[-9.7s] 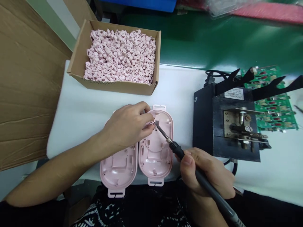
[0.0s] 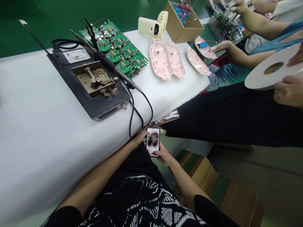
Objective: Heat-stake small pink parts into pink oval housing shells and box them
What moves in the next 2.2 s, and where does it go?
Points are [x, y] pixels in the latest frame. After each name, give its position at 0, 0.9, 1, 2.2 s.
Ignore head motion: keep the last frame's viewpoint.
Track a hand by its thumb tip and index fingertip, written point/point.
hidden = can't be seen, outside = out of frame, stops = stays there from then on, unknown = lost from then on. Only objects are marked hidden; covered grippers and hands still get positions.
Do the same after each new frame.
right hand: [152, 154]/[151, 139] [154, 155]/[150, 140] [153, 155]/[150, 140] [159, 139]/[149, 140]

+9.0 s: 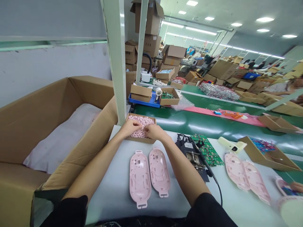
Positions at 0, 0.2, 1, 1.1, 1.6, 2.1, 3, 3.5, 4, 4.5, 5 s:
small pink plastic part: [142, 127] [140, 124] [138, 163] [139, 162] stops
small pink plastic part: [144, 129] [142, 129] [157, 155] [157, 155] [155, 154] hidden hidden hidden hidden hidden hidden
left hand: [143, 127]/[142, 128] [141, 125]/[140, 126] [139, 163]/[137, 165] [140, 163]/[137, 164] [139, 163]/[138, 164] [137, 161]/[138, 153] [136, 160]/[138, 156] [136, 162]/[138, 160] stops
right hand: [144, 133]/[145, 133] [142, 134]/[141, 133] [160, 154]/[157, 156] [160, 155]/[158, 156] [155, 155]/[155, 156] [157, 154]/[153, 147] [158, 153]/[154, 147] [158, 156]/[155, 147] stops

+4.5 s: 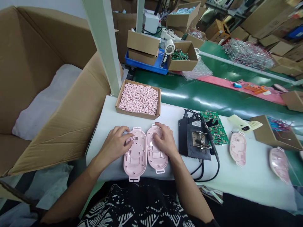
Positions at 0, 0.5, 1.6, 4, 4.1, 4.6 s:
soldering iron: [212, 141] [212, 141] [212, 141] [172, 158] [168, 159] [156, 153]
pink oval housing shell: [135, 154] [135, 154] [136, 154] [135, 160] stops
small pink plastic part: [133, 138] [133, 138] hidden [136, 144] stops
left hand: [131, 140]/[133, 136] [133, 139]/[132, 138] [132, 137]/[134, 126] [136, 145]/[140, 142] [135, 145]/[138, 144] [133, 145]/[135, 144]
right hand: [156, 134]/[155, 125] [157, 133]/[155, 125] [156, 133]/[155, 125] [174, 167]/[171, 157] [171, 166]/[169, 157] [165, 155]/[160, 156]

